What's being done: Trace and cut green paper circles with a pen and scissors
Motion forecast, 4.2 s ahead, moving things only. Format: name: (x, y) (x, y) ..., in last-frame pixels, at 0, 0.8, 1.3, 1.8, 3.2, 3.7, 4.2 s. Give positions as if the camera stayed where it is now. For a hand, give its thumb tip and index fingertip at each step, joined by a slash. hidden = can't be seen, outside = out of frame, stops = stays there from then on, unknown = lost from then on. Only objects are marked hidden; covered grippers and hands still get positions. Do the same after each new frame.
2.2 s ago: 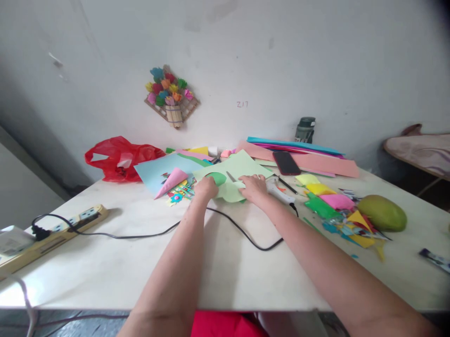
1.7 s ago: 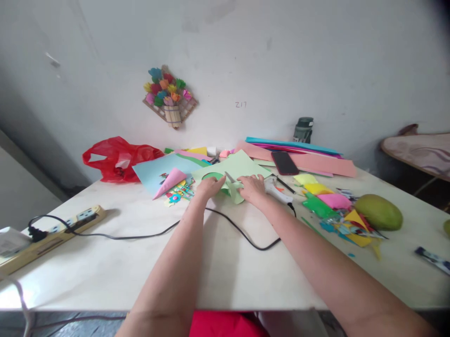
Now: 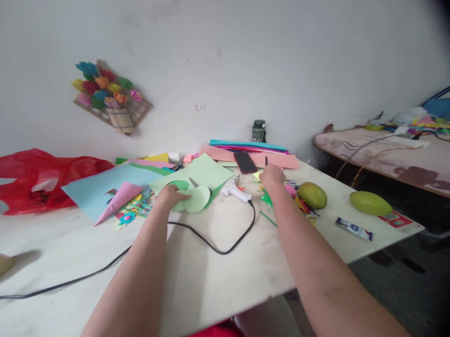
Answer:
light green paper sheet with cut-out hole: (198, 174) (194, 174) (195, 174) (194, 174) (190, 171) (152, 174) (139, 182)
light green paper circle: (198, 198) (198, 198) (202, 199) (200, 199) (198, 199) (158, 202) (181, 188)
black pen: (266, 164) (270, 175) stops
black-handled scissors: (195, 184) (195, 184) (195, 184) (195, 184) (190, 180) (153, 183) (155, 194)
dark green paper sheet: (181, 185) (180, 185) (179, 189) (175, 189) (174, 173) (132, 177) (129, 188)
right hand: (265, 175)/(266, 172) (211, 188)/(209, 186) (196, 202)/(201, 187) (196, 203)/(200, 188) (193, 199)/(197, 190) (155, 200)/(162, 189) (182, 181)/(186, 178)

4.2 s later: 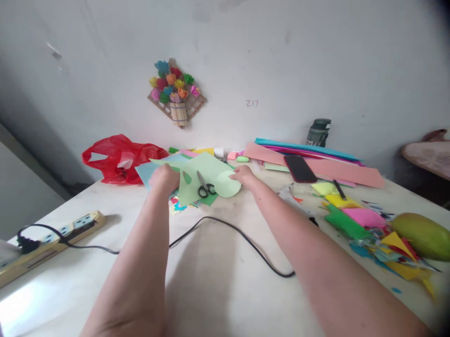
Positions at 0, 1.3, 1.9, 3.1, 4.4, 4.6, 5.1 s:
light green paper sheet with cut-out hole: (195, 172) (187, 172) (193, 173) (191, 173) (184, 169) (188, 164) (180, 168)
light green paper circle: (226, 184) hidden (238, 191) hidden (236, 181) (241, 171) (223, 201)
black-handled scissors: (204, 185) (212, 174) (259, 169) (266, 176) stops
dark green paper sheet: (188, 177) (195, 170) stops
left hand: (181, 173)/(173, 171) (197, 186)/(190, 183) (198, 186)/(186, 183) (164, 173)/(149, 175) (183, 180)/(180, 181) (180, 166)/(176, 166) (172, 155)/(172, 148)
right hand: (229, 177)/(231, 174) (216, 181)/(219, 175) (259, 175)/(262, 169) (214, 192)/(220, 186) (238, 182)/(240, 174) (245, 167)/(245, 162) (223, 190)/(222, 191)

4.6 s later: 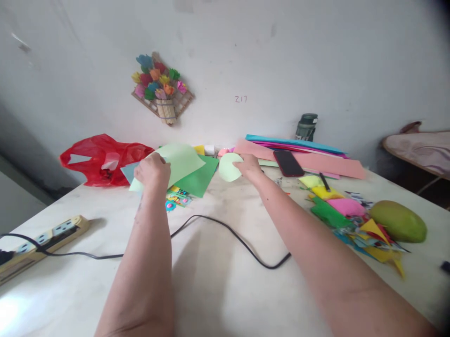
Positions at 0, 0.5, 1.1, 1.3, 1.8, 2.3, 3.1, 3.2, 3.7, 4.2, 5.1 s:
light green paper sheet with cut-out hole: (176, 163) (167, 167) (180, 159) (228, 174) (227, 200) (220, 193) (222, 189) stops
light green paper circle: (231, 168) (213, 198) (232, 175) (256, 162) (232, 176) (228, 187) stops
left hand: (167, 166)/(163, 165) (157, 155)/(158, 147) (180, 147)/(176, 134) (214, 170)/(216, 160) (217, 200)/(216, 177) (209, 204)/(209, 177) (223, 199)/(215, 179) stops
right hand: (234, 164)/(235, 159) (212, 187)/(212, 188) (231, 163)/(228, 163) (259, 150)/(251, 147) (238, 168)/(238, 168) (233, 182)/(233, 181) (233, 187)/(235, 182) (233, 187)/(235, 179) (232, 188)/(234, 182) stops

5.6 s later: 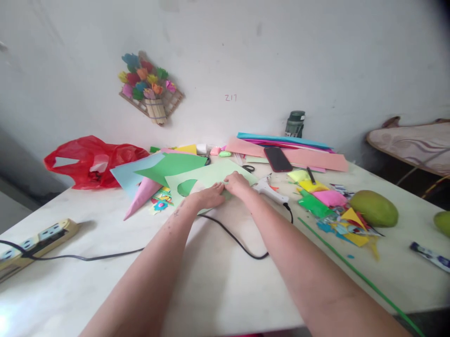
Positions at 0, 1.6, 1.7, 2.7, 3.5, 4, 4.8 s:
black pen: (311, 175) hidden (277, 150) (229, 161) (224, 166) (218, 167) (219, 166)
right hand: (226, 184)/(225, 181) (298, 166)/(300, 167) (280, 151)/(276, 154) (222, 165)/(222, 167) (215, 168)/(216, 175) (210, 172)/(213, 179) (210, 176)/(211, 178)

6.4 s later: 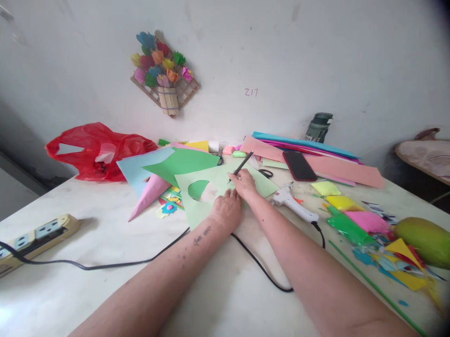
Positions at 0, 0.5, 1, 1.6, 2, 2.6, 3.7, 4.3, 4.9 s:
black pen: (240, 167) (240, 166) (240, 167) (239, 167) (240, 167) (243, 166) (248, 166) stops
right hand: (229, 173)/(231, 177) (229, 174)/(231, 177) (229, 174)/(231, 178) (228, 174)/(232, 179) (229, 174)/(233, 179) (232, 174)/(235, 177) (235, 174)/(237, 177) (238, 175)/(239, 177) (240, 175)/(242, 176)

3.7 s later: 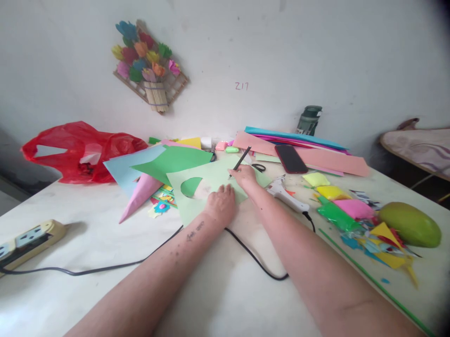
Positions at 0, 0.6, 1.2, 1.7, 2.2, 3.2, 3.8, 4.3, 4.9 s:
black pen: (240, 161) (242, 160) (243, 160) (244, 160) (245, 160) (245, 160) (245, 159) (247, 158) (252, 168)
right hand: (228, 170)/(230, 173) (231, 170)/(233, 173) (233, 170)/(235, 172) (234, 170)/(236, 170) (235, 170)/(237, 171) (239, 172)/(239, 172) (241, 173)/(240, 172) (240, 168)/(241, 169) (240, 184)/(248, 185)

